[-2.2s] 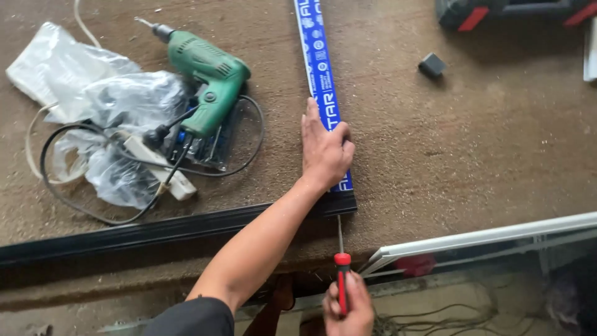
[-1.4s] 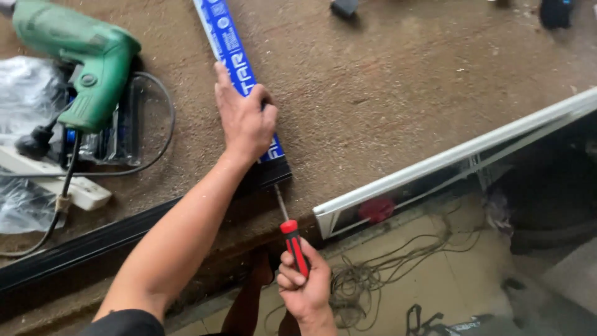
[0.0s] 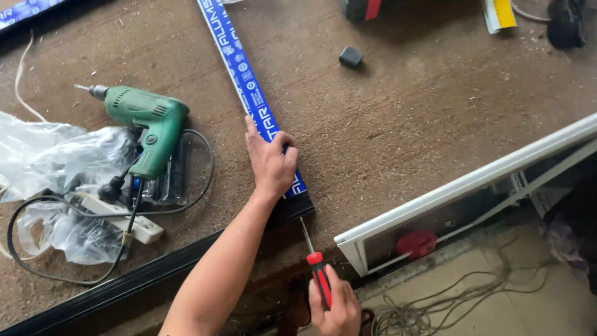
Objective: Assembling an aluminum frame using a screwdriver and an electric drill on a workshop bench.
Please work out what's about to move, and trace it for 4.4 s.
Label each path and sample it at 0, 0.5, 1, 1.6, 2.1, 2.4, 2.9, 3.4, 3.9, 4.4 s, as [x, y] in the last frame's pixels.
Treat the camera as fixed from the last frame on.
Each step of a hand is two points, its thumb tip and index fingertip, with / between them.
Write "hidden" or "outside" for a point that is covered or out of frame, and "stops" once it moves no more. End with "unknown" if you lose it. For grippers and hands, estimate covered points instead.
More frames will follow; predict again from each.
right hand: [313, 281]/[329, 265] [312, 285]/[329, 268] [316, 281]/[329, 265] [314, 281]/[330, 265] [315, 284]/[333, 267] [335, 273]/[314, 273] [333, 274]/[313, 273] [334, 272]/[310, 271] [332, 273]/[312, 271] [329, 275]/[319, 281]

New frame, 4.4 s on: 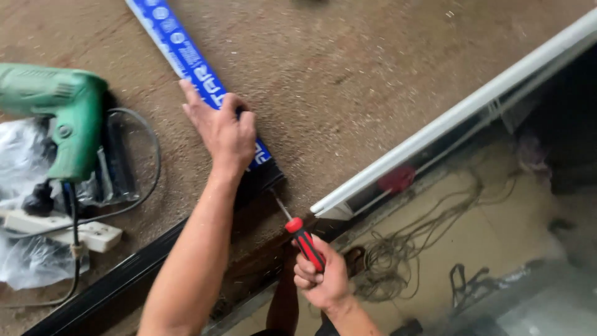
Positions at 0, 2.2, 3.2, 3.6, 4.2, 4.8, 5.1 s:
red and black screwdriver: [298, 231] [313, 209] [294, 229] [286, 228] [276, 227] [283, 223] [288, 225]
black aluminum frame with blue film: [229, 117] [7, 169] [226, 116] [218, 114] [228, 164] [219, 114] [223, 109]
left hand: [246, 114]/[245, 108] [255, 111]/[250, 105] [245, 115]/[243, 108] [238, 114]/[238, 107] [226, 113]/[225, 118] [236, 112]/[238, 109] [239, 112]/[242, 110]
right hand: [313, 241]/[304, 248] [329, 216]/[306, 221] [311, 235]/[285, 244] [306, 237]/[285, 242] [304, 233]/[281, 238] [299, 244]/[299, 238] [301, 235]/[295, 249]

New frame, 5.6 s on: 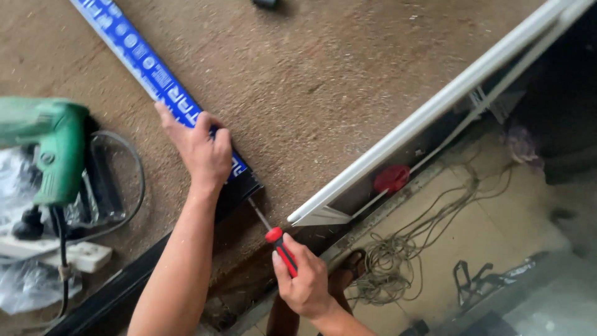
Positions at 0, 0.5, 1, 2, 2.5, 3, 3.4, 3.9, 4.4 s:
red and black screwdriver: [276, 239] [275, 237] [276, 238] [272, 234] [247, 221] [208, 203] [27, 60] stops
black aluminum frame with blue film: [201, 131] [196, 125] [198, 128] [198, 123] [31, 192] outside outside outside outside
left hand: [219, 130]/[220, 127] [217, 129]/[218, 126] [219, 133]/[219, 128] [226, 128]/[221, 128] [229, 114]/[221, 105] [194, 237]/[173, 214] [168, 257]/[153, 242] outside outside
right hand: [277, 257]/[285, 236] [279, 260]/[284, 244] [278, 252]/[281, 242] [286, 247]/[286, 240] unknown

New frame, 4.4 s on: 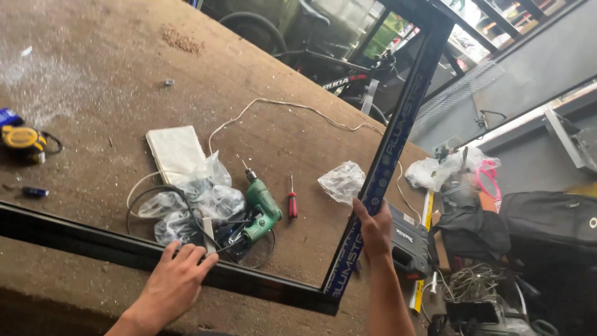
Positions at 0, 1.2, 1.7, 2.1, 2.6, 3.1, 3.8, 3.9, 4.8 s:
green electric drill: [262, 207] [262, 207] [262, 207] [262, 207] [262, 207] [260, 203] [231, 152] [233, 148] [114, 93]
right hand: [353, 200]/[361, 199] outside/[20, 28] outside outside/[241, 330] [269, 230]/[280, 235] [257, 214]/[257, 219] [194, 191]/[198, 177] [192, 185]/[198, 171] [86, 94]/[86, 103]

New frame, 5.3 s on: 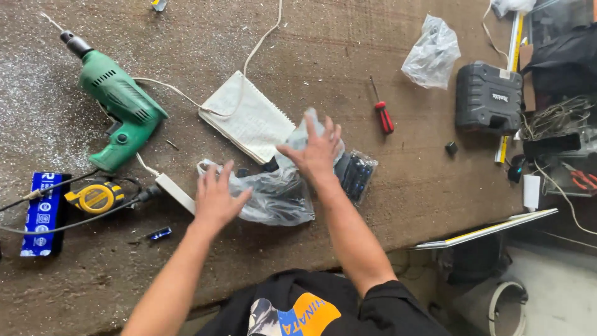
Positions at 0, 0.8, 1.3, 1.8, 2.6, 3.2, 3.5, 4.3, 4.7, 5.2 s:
clear plastic bag of dark parts: [271, 198] [290, 212] [270, 202] [292, 222] [395, 196] [425, 191] [470, 173] [490, 172] stops
crumpled plastic bag with pack of black and blue parts: [322, 154] [346, 166] [355, 174] [365, 172] [451, 171] [490, 171] [501, 172] [513, 179] stops
white aluminum frame: [487, 231] [487, 231] [487, 231] [487, 231] [487, 231] [487, 231] [487, 231] [481, 230] [516, 244] outside
left hand: [249, 191]/[233, 169] [292, 195]/[276, 203] [280, 171]/[265, 161] [300, 219]/[273, 203] [413, 190]/[405, 176] [433, 192]/[430, 172] [479, 169]/[473, 154] [401, 219]/[392, 211] [458, 257]/[456, 252] outside/[502, 323]
right hand: [274, 147]/[301, 116] [367, 164]/[371, 154] [357, 173]/[367, 157] [341, 186]/[357, 157] [436, 186]/[440, 164] [478, 180]/[476, 164] [489, 183]/[488, 163] [500, 221]/[496, 224] [502, 234]/[498, 236] outside

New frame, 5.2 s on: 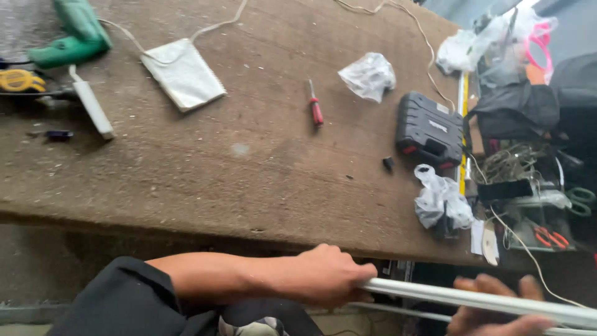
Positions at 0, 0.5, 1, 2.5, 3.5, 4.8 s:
green electric drill: [79, 33] [79, 33] [79, 33] outside outside hidden
white power strip: [93, 109] [93, 109] [93, 109] outside outside hidden
white aluminum frame: [466, 303] [353, 180] [263, 128] [206, 108] [190, 75] [248, 142]
left hand: [367, 299]/[356, 278] [205, 252]/[199, 258] [109, 201]/[118, 219] [91, 45]/[62, 25] [139, 25]/[150, 13] [172, 155]/[158, 136]
right hand: [536, 319]/[524, 281] [322, 36]/[339, 33] [99, 9]/[120, 11] [95, 47]/[125, 54] [70, 24]/[112, 41] [380, 184]/[387, 184]

